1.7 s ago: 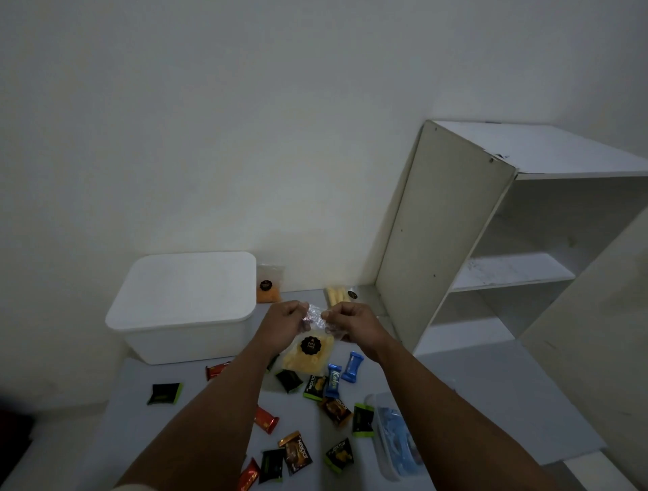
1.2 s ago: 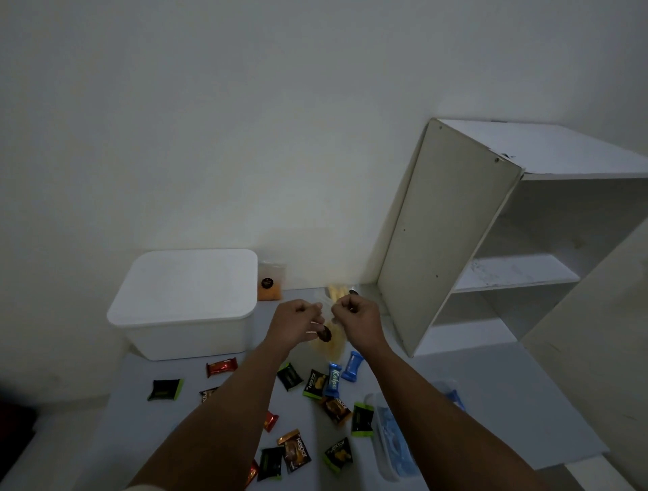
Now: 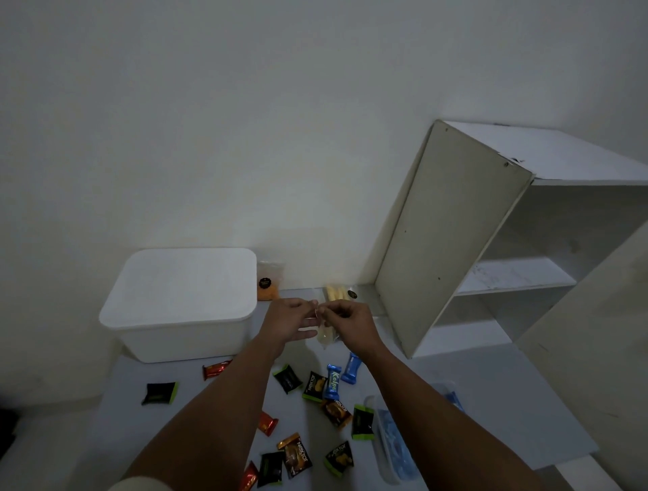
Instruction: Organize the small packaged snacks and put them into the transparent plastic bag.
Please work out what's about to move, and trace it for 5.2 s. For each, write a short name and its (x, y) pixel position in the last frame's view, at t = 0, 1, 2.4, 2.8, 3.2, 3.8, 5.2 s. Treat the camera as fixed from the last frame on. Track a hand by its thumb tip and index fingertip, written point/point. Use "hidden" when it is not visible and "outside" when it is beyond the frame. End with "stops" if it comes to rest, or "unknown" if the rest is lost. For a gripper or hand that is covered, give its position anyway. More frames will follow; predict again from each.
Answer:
small clear bag of yellow snacks: (325, 330) (320, 333) (319, 303) (307, 288) (302, 287) (291, 287) (291, 287)
left hand: (317, 303)/(320, 310) (319, 303)/(321, 315) (307, 305)/(300, 288) (301, 293)/(302, 287) (287, 290)/(292, 292) (285, 299)/(286, 301) (338, 277)/(340, 280)
right hand: (323, 310)/(319, 310) (328, 310)/(325, 318) (334, 308)/(333, 312) (329, 281)/(328, 280) (306, 284)/(306, 282) (336, 283)/(333, 279) (348, 280)/(353, 273)

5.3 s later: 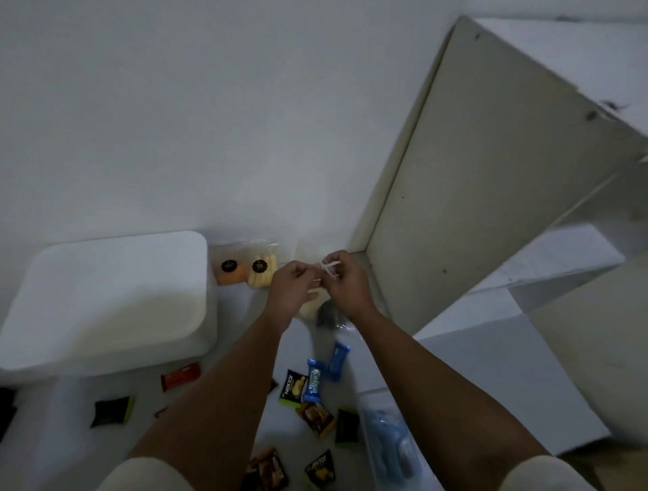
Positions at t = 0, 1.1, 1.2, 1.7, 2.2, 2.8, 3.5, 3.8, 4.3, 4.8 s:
clear bag of yellow snack sticks: (315, 289) (372, 408) (379, 415) (400, 419) (397, 439) (337, 436) (283, 399) (280, 407) (277, 389) (274, 383)
left hand: (316, 266)/(317, 273) (374, 405)/(364, 435) (383, 415)/(367, 449) (397, 430)/(396, 462) (391, 422)/(375, 385) (335, 380)/(339, 396) (279, 350)/(281, 368) (277, 360)/(278, 376) (276, 347)/(274, 362) (273, 344)/(274, 353)
right hand: (321, 275)/(323, 265) (421, 392)/(403, 371) (426, 403)/(409, 380) (437, 428)/(419, 396) (422, 415)/(412, 415) (361, 394)/(364, 396) (303, 363)/(309, 370) (301, 372)/(306, 384) (299, 355)/(304, 356) (299, 350)/(300, 351)

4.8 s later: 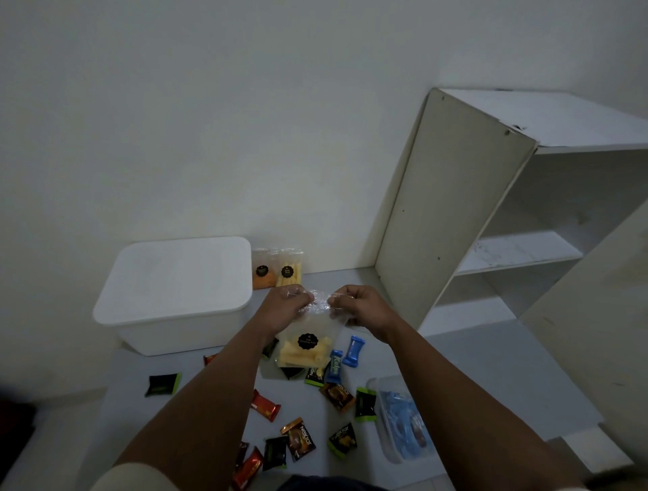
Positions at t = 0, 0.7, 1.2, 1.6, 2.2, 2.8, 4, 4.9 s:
clear bag of yellow snack sticks: (309, 336) (312, 330) (320, 330) (315, 326) (312, 334) (310, 344) (318, 328) (315, 319)
left hand: (312, 297)/(312, 306) (309, 291)/(310, 297) (297, 283)/(305, 292) (297, 283)/(304, 295) (298, 291)/(305, 300) (310, 295)/(314, 308) (319, 279)/(309, 295) (318, 291)/(320, 300)
right hand: (331, 301)/(330, 306) (336, 295)/(338, 299) (350, 289)/(346, 295) (341, 296)/(342, 302) (336, 305)/(337, 310) (326, 305)/(328, 310) (329, 293)/(330, 301) (327, 297)/(326, 303)

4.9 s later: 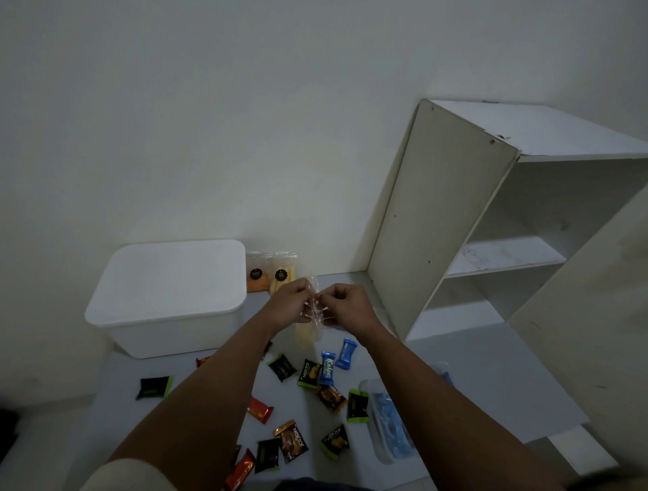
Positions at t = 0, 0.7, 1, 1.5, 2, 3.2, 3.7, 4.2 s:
clear bag of yellow snack sticks: (309, 320) (313, 327) (311, 319) (308, 303) (321, 296) (306, 270) stops
clear bag of dark snacks: hidden hidden hidden hidden (356, 330) (356, 330) (347, 324) (345, 321)
left hand: (312, 292)/(314, 300) (311, 282)/(315, 291) (312, 287)/(314, 297) (309, 288)/(310, 299) (308, 280)/(312, 283) (315, 307)/(309, 310) (333, 321)/(331, 311) (338, 316)/(332, 309)
right hand: (321, 298)/(319, 304) (318, 287)/(317, 297) (322, 293)/(320, 288) (319, 304)/(317, 304) (347, 278)/(345, 285) (347, 298)/(357, 287) (361, 320)/(373, 315) (365, 322)/(366, 319)

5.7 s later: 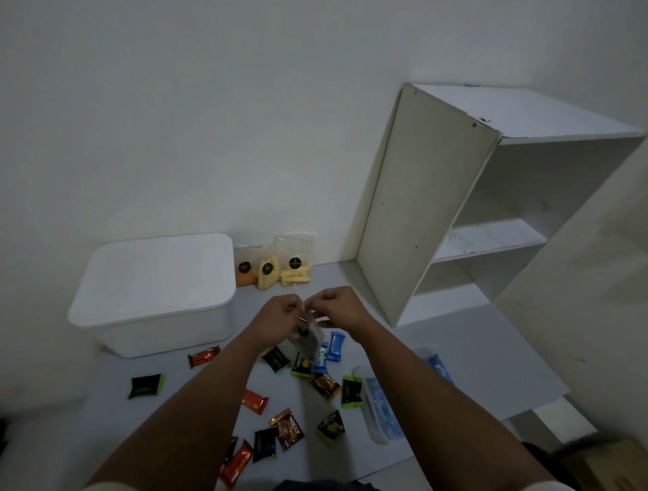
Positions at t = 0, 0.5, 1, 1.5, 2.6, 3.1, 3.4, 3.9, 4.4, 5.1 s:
clear bag of dark snacks: (308, 334) (308, 327) (306, 329) (306, 305) (297, 318) (300, 324) (301, 321) (302, 320) (304, 317) (304, 314)
left hand: (301, 311)/(304, 319) (293, 303)/(291, 315) (302, 303)/(292, 315) (296, 280)/(295, 271) (293, 279)/(294, 291) (303, 277)/(302, 290) (302, 281)/(304, 293) (305, 282)/(308, 294) (302, 282)/(304, 292) (297, 280)/(302, 288)
right hand: (310, 306)/(308, 309) (333, 304)/(328, 299) (327, 306)/(326, 312) (323, 296)/(311, 291) (312, 283)/(314, 283) (314, 283)/(317, 287) (314, 284)/(319, 290) (320, 286)/(322, 291) (323, 287)/(323, 290) (325, 282)/(326, 284)

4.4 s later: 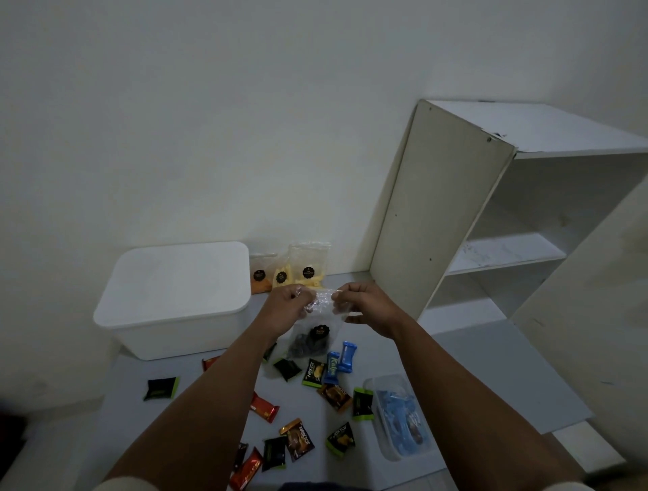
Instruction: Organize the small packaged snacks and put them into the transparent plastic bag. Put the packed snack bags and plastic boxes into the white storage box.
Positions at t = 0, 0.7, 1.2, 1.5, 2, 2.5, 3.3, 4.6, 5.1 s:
clear bag of dark snacks: (314, 328) (314, 325) (318, 325) (322, 326) (342, 324) (358, 289) (343, 266) (325, 268) (325, 268)
left hand: (313, 294)/(315, 304) (308, 291)/(312, 300) (306, 288)/(310, 297) (301, 289)/(308, 304) (325, 293)/(331, 305) (348, 280)/(345, 285) (351, 275)/(334, 268) (139, 298)/(108, 289) (109, 276)/(83, 281)
right hand: (333, 300)/(334, 302) (335, 294)/(336, 296) (344, 290)/(342, 296) (341, 293)/(340, 297) (356, 298)/(356, 302) (371, 282)/(366, 284) (354, 265)/(353, 268) (236, 284)/(239, 280) (237, 280)/(236, 269)

